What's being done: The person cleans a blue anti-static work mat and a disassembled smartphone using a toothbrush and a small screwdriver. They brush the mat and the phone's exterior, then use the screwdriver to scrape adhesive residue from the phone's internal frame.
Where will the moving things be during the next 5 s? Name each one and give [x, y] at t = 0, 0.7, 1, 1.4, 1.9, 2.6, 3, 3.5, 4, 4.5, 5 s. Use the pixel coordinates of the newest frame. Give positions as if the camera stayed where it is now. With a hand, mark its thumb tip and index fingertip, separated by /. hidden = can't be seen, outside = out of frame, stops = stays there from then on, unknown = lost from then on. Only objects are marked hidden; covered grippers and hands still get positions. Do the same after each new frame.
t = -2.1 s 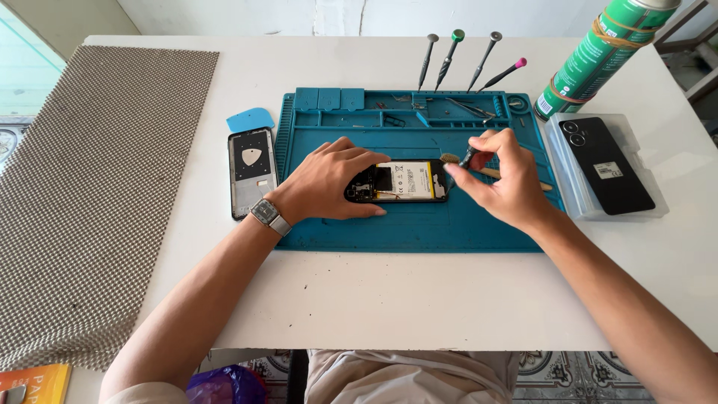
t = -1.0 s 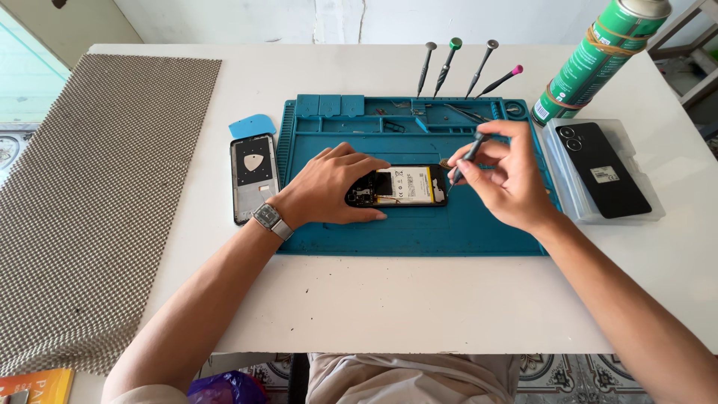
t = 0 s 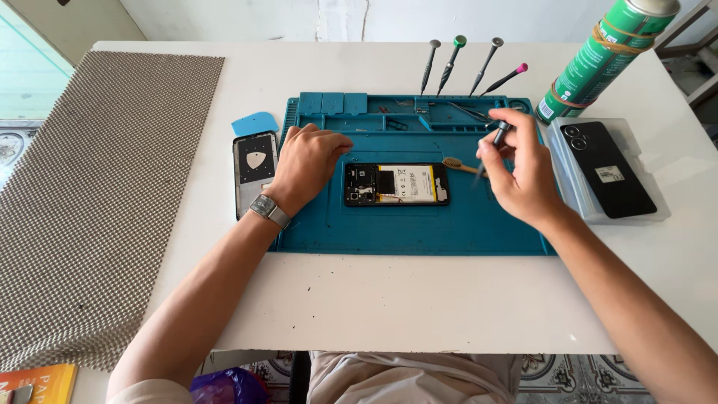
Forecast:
small gray screwdriver: [490, 151] [497, 159] [480, 164] [498, 176] [509, 164] [513, 180] [466, 199] [507, 179] [510, 162] [493, 164] [508, 176]
wooden toothbrush: [482, 173] [492, 165] [473, 179] [480, 193] [487, 174] [491, 199] [448, 208] [485, 196] [485, 170] [469, 169] [487, 191]
left hand: [347, 147]/[348, 148] [386, 212]/[384, 153] [385, 210]/[384, 154] [372, 216]/[363, 141] [367, 217]/[353, 165] [366, 223]/[368, 165] [366, 223]/[379, 166] [367, 221]/[380, 163] stops
right hand: [483, 145]/[492, 117] [486, 169]/[497, 166] [469, 176]/[483, 183] [470, 195]/[506, 200] [479, 179]/[509, 188] [485, 205]/[536, 198] [442, 215]/[468, 211] [483, 196]/[527, 189] [476, 174]/[514, 178] [462, 175]/[495, 184] [481, 191]/[532, 187]

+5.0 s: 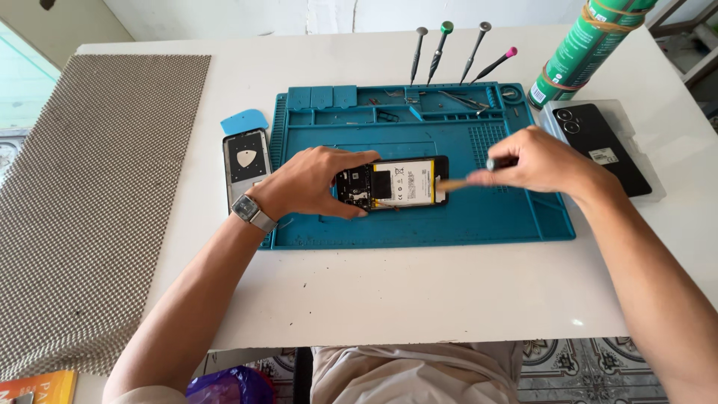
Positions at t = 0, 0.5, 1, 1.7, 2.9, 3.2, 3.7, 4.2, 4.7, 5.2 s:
small gray screwdriver: [501, 163] [500, 158] [500, 149] [499, 144] [501, 139] [500, 137] [489, 156] [484, 171] [500, 144] [495, 141]
wooden toothbrush: [479, 180] [478, 172] [477, 160] [477, 158] [478, 154] [477, 150] [473, 172] [473, 192] [477, 156] [472, 152]
right hand: [475, 180]/[526, 174] [471, 174]/[516, 174] [467, 169]/[515, 173] [483, 145]/[498, 158] [480, 142]/[503, 156] [479, 141]/[495, 152] [473, 152]/[493, 164] [467, 170]/[480, 172] [480, 138]/[501, 153] [476, 134]/[498, 153]

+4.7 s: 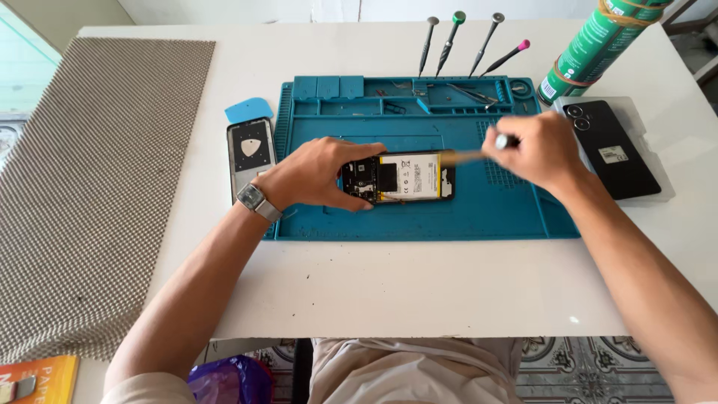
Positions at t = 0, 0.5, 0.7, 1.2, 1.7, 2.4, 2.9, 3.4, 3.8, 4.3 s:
small gray screwdriver: [507, 141] [503, 139] [497, 152] [508, 140] [506, 140] [498, 155] [496, 162] [507, 145] [491, 160] [476, 171]
wooden toothbrush: [484, 154] [479, 149] [473, 163] [483, 153] [481, 154] [478, 174] [479, 183] [482, 162] [472, 180] [458, 188]
right hand: [487, 135]/[508, 151] [484, 131]/[505, 150] [480, 138]/[503, 155] [489, 131]/[512, 152] [488, 128]/[512, 149] [483, 151]/[509, 161] [481, 151]/[499, 161] [483, 146]/[507, 156] [475, 153]/[502, 163] [459, 156]/[480, 168]

